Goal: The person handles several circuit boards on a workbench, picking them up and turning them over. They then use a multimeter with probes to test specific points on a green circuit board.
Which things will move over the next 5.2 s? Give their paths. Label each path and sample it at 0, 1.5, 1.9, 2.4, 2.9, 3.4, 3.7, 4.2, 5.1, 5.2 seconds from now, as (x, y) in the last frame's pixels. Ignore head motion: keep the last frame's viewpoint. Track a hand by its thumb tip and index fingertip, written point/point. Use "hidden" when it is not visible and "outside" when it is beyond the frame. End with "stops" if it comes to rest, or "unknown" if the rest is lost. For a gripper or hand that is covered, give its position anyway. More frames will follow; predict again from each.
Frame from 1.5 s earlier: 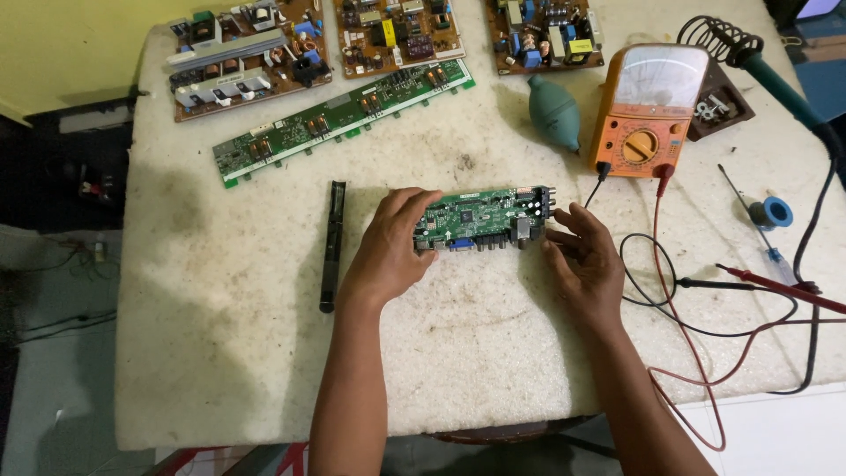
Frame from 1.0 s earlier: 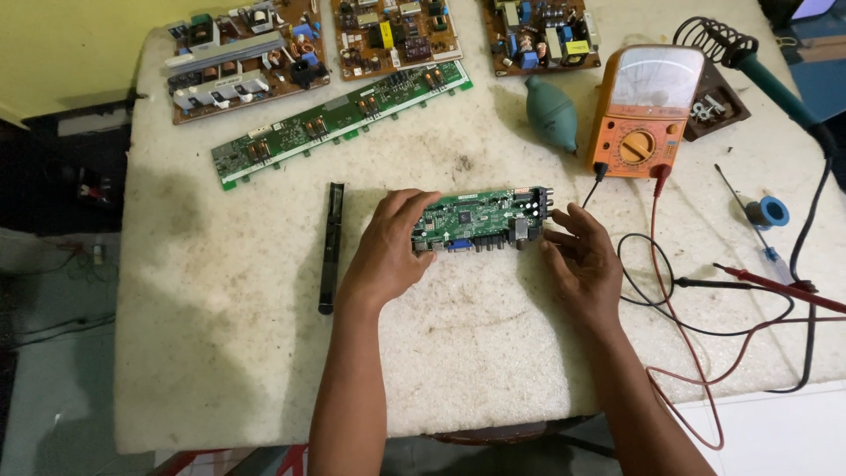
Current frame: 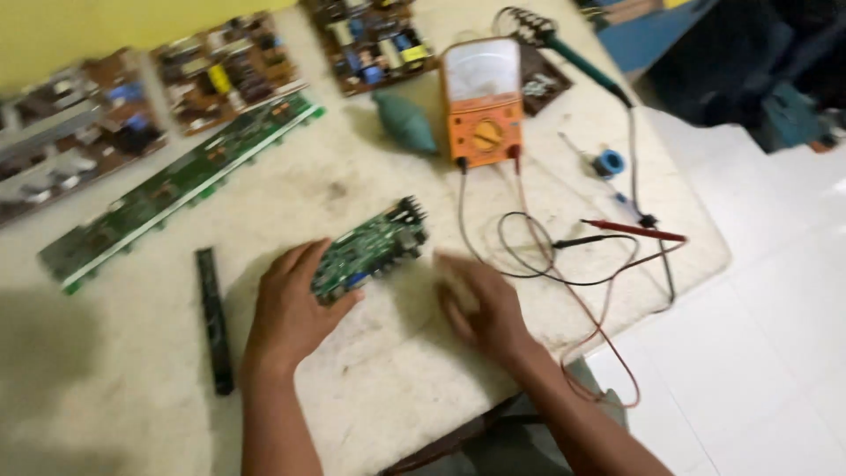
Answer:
small green circuit board with ports: (369, 251) (393, 273) (387, 275) (380, 275) (374, 299) (365, 302) (365, 302) (376, 299) (404, 283) (419, 275)
red multimeter probe: (634, 230) (625, 244) (659, 231) (540, 308) (450, 283) (486, 305) (483, 272) (429, 305) (461, 301) (475, 294)
black multimeter probe: (582, 241) (580, 243) (647, 211) (521, 285) (427, 263) (265, 282) (257, 288) (289, 286) (288, 260) (297, 259)
left hand: (357, 298)/(329, 240) (373, 260)/(378, 240) (362, 258)/(372, 251) (354, 257)/(360, 257) (353, 272)/(361, 256) (292, 255)/(300, 249) (293, 262)/(294, 261) (321, 278)/(330, 264) (320, 258)/(325, 250) (324, 257)/(327, 251)
right hand: (438, 289)/(441, 254) (589, 263)/(573, 224) (650, 210)/(634, 208) (511, 284)/(505, 278) (405, 278)/(409, 270) (468, 288)/(430, 279) (421, 268)/(432, 251) (386, 289)/(392, 258) (422, 289)/(440, 276) (434, 279)/(456, 264)

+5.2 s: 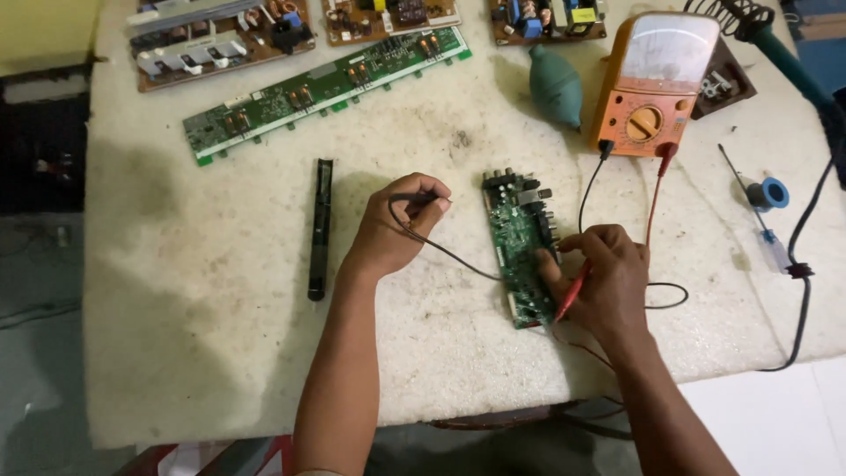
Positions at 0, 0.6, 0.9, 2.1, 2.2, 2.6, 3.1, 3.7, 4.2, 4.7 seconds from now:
red multimeter probe: (575, 287) (552, 261) (542, 258) (540, 259) (540, 259) (539, 258) (529, 255) (524, 249) (520, 249) (598, 259)
black multimeter probe: (418, 197) (454, 206) (459, 208) (460, 200) stops
left hand: (442, 203)/(446, 198) (475, 206)/(478, 195) (479, 207)/(482, 196) (485, 197)/(486, 195) (486, 197)/(486, 196) (487, 199)/(488, 198) (486, 205)/(489, 203) stops
right hand: (539, 259)/(564, 251) (527, 235)/(539, 232) (517, 236)/(528, 226) (519, 237)/(523, 230) (517, 238)/(522, 231) (516, 236)/(520, 228) (513, 235)/(515, 225) (509, 229)/(512, 220) (508, 232)/(509, 222) (578, 223)/(582, 221)

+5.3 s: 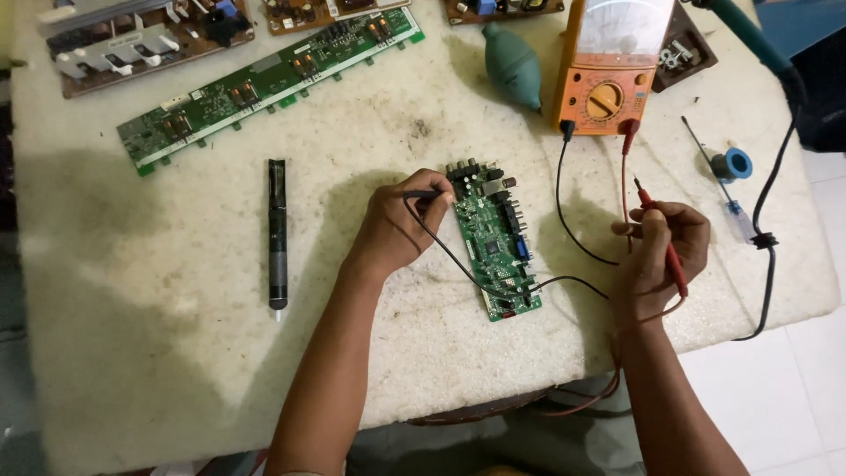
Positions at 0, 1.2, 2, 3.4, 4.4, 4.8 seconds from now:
red multimeter probe: (662, 239) (661, 239) (660, 239) (534, 254) stops
right hand: (657, 216)/(660, 212) (652, 214)/(651, 208) (651, 214)/(652, 208) (502, 235)/(507, 232) stops

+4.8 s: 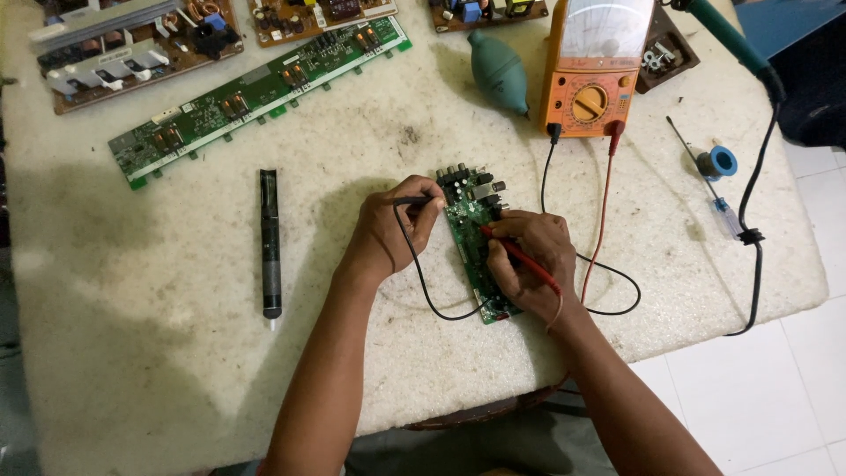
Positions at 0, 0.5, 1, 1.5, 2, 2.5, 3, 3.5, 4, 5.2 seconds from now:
red multimeter probe: (522, 257) (522, 256) (521, 257) (518, 260) (518, 259) (518, 259) (519, 260) (643, 251) (631, 249) (630, 249)
right hand: (491, 241)/(492, 235) (490, 243)/(491, 233) (490, 241)/(492, 234) (490, 243)/(493, 238) (489, 243)/(490, 237) (488, 242)/(489, 236) (489, 242)/(491, 236) (613, 227)/(625, 223) (598, 226)/(609, 219) (599, 227)/(608, 220)

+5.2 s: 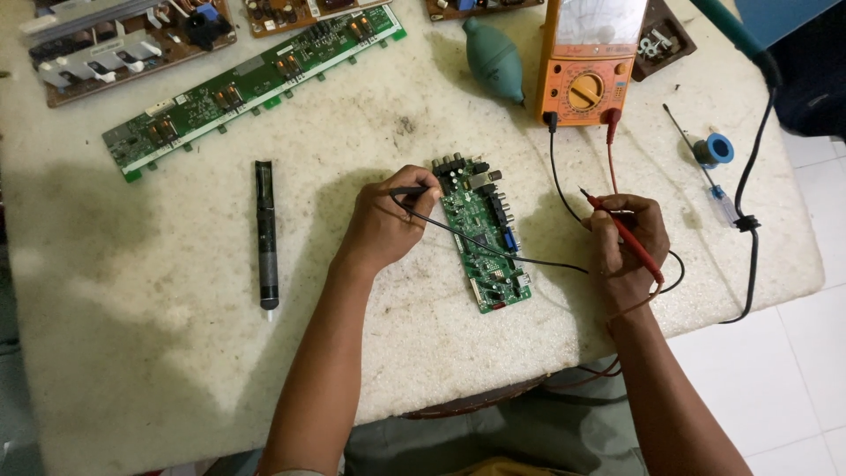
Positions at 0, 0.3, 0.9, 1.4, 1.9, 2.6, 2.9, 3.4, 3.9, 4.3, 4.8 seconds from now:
red multimeter probe: (627, 237) (627, 236) (627, 237) (570, 256) (540, 267) stops
right hand: (595, 215)/(604, 208) (593, 213)/(605, 208) (594, 216)/(605, 209) (524, 235)/(529, 233) (508, 248)/(511, 245) stops

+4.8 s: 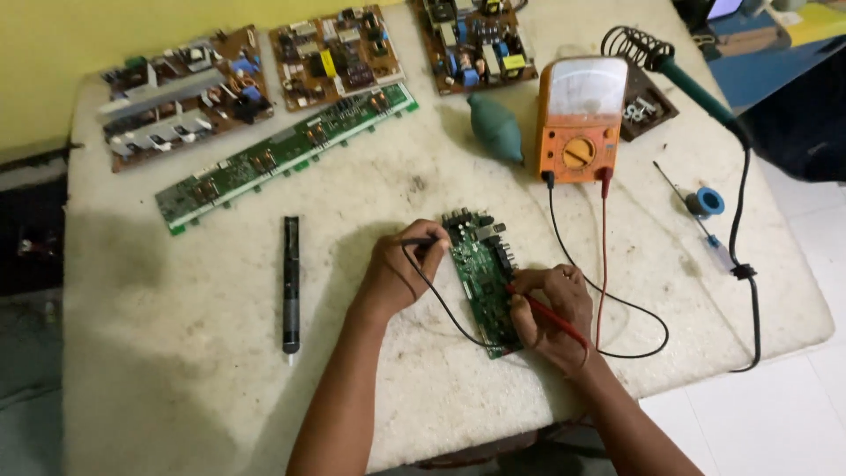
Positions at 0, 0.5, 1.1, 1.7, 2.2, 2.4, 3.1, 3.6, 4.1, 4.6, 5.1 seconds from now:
red multimeter probe: (547, 313) (547, 314) (547, 316) (547, 315) (547, 316) (547, 316) (546, 313) (596, 297) (603, 286) (592, 349) (594, 347)
right hand: (515, 295)/(517, 294) (518, 300)/(519, 300) (519, 300)/(518, 298) (518, 301)/(518, 299) (520, 300)/(518, 300) (518, 301)/(519, 299) (513, 294)/(517, 296) (570, 270)/(577, 265) (571, 261)/(605, 253) (560, 322)/(573, 321) (557, 322)/(569, 321)

